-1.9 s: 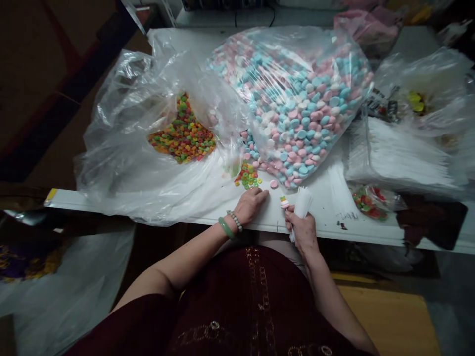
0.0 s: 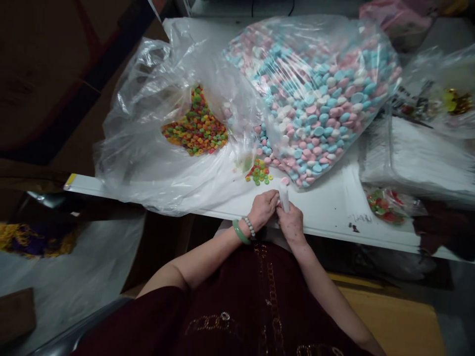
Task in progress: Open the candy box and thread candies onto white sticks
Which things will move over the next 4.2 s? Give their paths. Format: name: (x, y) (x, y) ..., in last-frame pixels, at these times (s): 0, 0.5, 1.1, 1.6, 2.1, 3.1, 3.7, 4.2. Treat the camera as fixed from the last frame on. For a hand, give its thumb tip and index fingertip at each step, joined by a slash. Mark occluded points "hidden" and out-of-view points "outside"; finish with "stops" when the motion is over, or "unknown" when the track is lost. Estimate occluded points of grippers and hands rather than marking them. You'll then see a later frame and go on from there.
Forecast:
bundle of white sticks: (284, 199) (301, 201) (297, 204) (280, 207) (288, 209) (315, 206) (312, 207) (297, 210)
white candy skewer: (278, 202) (286, 201) (284, 201) (269, 206) (274, 205) (298, 199) (294, 201) (281, 205)
pink marshmallow: (285, 181) (285, 181) (285, 181) (285, 181) (285, 181) (286, 183) (278, 185) (270, 188)
left hand: (280, 197)/(284, 202) (246, 180)/(250, 180) (259, 190)/(258, 194) (269, 194)/(264, 198) (274, 196)/(267, 198) (284, 181)/(283, 181) (279, 195)/(286, 194) (274, 187)/(276, 184)
right hand: (276, 207)/(276, 209) (286, 208)/(288, 208) (284, 209)/(286, 211) (273, 213)/(271, 215) (280, 214)/(277, 214) (298, 207)/(299, 208) (296, 211)/(296, 210) (285, 216)/(283, 215)

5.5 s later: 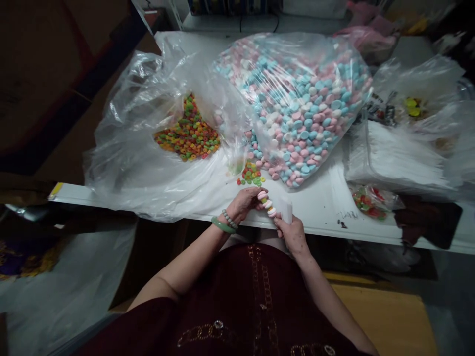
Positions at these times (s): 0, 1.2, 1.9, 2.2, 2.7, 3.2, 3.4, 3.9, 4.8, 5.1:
bundle of white sticks: (286, 212) (270, 190) (241, 197) (258, 199) (248, 186) (232, 159) (236, 164) (251, 182) (283, 198) (306, 200)
white candy skewer: (267, 204) (253, 183) (158, 173) (157, 176) (167, 165) (216, 179) (217, 176) (160, 180) (152, 175) (152, 175)
white candy skewer: hidden hidden hidden hidden hidden hidden hidden hidden (264, 198) (291, 196)
left hand: (265, 187)/(268, 193) (247, 170)/(256, 178) (162, 178)/(159, 178) (158, 188)/(151, 182) (159, 183)/(165, 186) (211, 194)/(214, 197) (212, 194)/(214, 196) (159, 191)/(161, 187) (266, 184)/(264, 193) (284, 175)/(285, 171)
right hand: (274, 219)/(274, 218) (252, 198)/(257, 195) (227, 209)/(233, 207) (243, 208)/(249, 206) (231, 198)/(235, 193) (215, 169)/(222, 164) (217, 172)/(224, 161) (237, 193)/(242, 190) (268, 203)/(270, 203) (291, 201)/(293, 201)

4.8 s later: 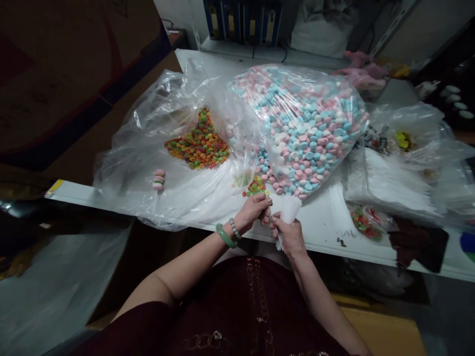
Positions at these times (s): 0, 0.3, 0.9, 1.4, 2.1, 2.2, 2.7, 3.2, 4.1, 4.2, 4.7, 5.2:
bundle of white sticks: (288, 213) (309, 216) (307, 220) (306, 219) (305, 218) (305, 217) (303, 217) (302, 227) (277, 225) (276, 225) (281, 221) (284, 218)
white candy skewer: (270, 212) (295, 211) (290, 219) (289, 217) (289, 215) (288, 214) (287, 217) (286, 227) (266, 224) (266, 224) (269, 221) (272, 220)
pink marshmallow: hidden hidden (270, 216) (270, 216) (270, 216) (270, 216) (270, 216) (268, 217) (260, 219) hidden hidden hidden
left hand: (274, 198)/(270, 206) (288, 190)/(289, 186) (253, 214)/(251, 206) (249, 218)/(251, 222) (266, 209)/(267, 209) (271, 210)/(270, 211) (261, 216)/(265, 211) (265, 216)/(268, 210) (264, 208)/(265, 211) (263, 210)/(264, 215) (266, 215)/(268, 215) (257, 206)/(259, 204)
right hand: (274, 217)/(275, 217) (295, 216)/(296, 216) (292, 223)/(293, 222) (291, 224)/(293, 222) (290, 222)/(292, 221) (290, 223)/(292, 221) (289, 223)/(291, 221) (286, 231)/(286, 227) (271, 233)/(270, 235) (271, 233)/(270, 235) (271, 225)/(269, 225) (273, 225)/(274, 224)

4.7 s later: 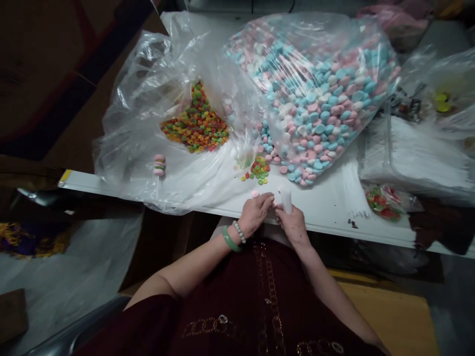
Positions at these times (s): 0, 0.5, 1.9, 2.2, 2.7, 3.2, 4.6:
bundle of white sticks: (286, 203) (290, 200) (297, 208) (313, 203) (313, 202) (314, 203) (287, 205)
white candy skewer: (274, 203) (277, 202) (280, 207) (296, 201) (297, 199) (297, 199) (279, 202)
pink marshmallow: (282, 188) (282, 188) (282, 188) (282, 188) (282, 188) (286, 189) (276, 199)
left hand: (270, 197)/(273, 197) (261, 188)/(263, 186) (277, 199)/(273, 208) (265, 198)/(266, 203) (272, 191)/(272, 194) (284, 196)/(288, 196) (276, 192)/(278, 199)
right hand: (276, 207)/(274, 207) (278, 207)/(279, 206) (282, 211)/(282, 210) (296, 205)/(299, 206) (296, 204)/(298, 205) (297, 204)/(299, 205) (279, 208)/(279, 209)

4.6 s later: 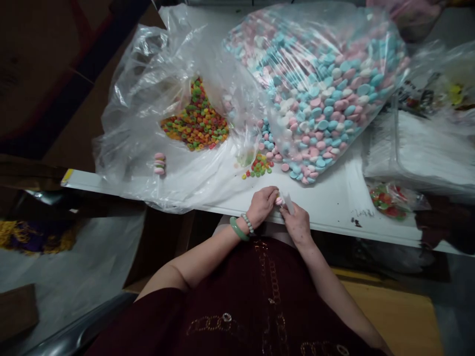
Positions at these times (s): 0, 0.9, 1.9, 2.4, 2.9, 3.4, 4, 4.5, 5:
bundle of white sticks: (289, 205) (297, 198) (288, 203) (282, 205) (289, 204) (287, 204) (282, 206) (278, 209) (282, 207)
white candy skewer: (280, 201) (283, 195) (274, 200) (268, 202) (275, 200) (272, 201) (267, 201) (266, 202) (267, 198)
left hand: (277, 191)/(280, 198) (248, 178)/(250, 176) (253, 186)/(251, 189) (262, 190)/(257, 194) (262, 191)/(261, 195) (245, 177)/(244, 177) (264, 190)/(258, 195) (263, 190)/(259, 197) (265, 186)/(267, 189)
right hand: (280, 207)/(280, 209) (284, 203)/(287, 205) (277, 210)/(278, 211) (274, 213)/(271, 212) (277, 210)/(277, 210) (275, 209)/(277, 211) (272, 211)/(268, 209) (270, 211)/(268, 212) (274, 212)/(271, 210)

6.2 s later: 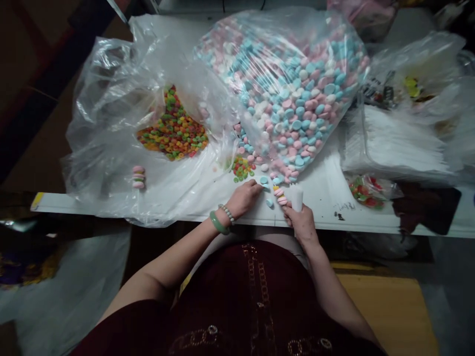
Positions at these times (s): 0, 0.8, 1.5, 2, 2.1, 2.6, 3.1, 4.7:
bundle of white sticks: (296, 201) (283, 202) (307, 200) (308, 199) (306, 201) (282, 208) (290, 206) (276, 202)
white candy skewer: (281, 196) (269, 198) (289, 195) (289, 194) (288, 195) (266, 206) (272, 202) (257, 200)
left hand: (259, 193)/(263, 192) (269, 185)/(268, 192) (274, 210)/(278, 209) (252, 189)/(257, 192) (254, 193)/(260, 192) (254, 191)/(257, 188) (256, 194)/(262, 190) (249, 179)/(258, 185)
right hand: (282, 207)/(284, 206) (269, 208)/(271, 209) (289, 204)/(293, 203) (288, 203)/(292, 204) (289, 205)/(292, 205) (270, 214)/(270, 216) (275, 212)/(277, 214) (261, 211)/(262, 211)

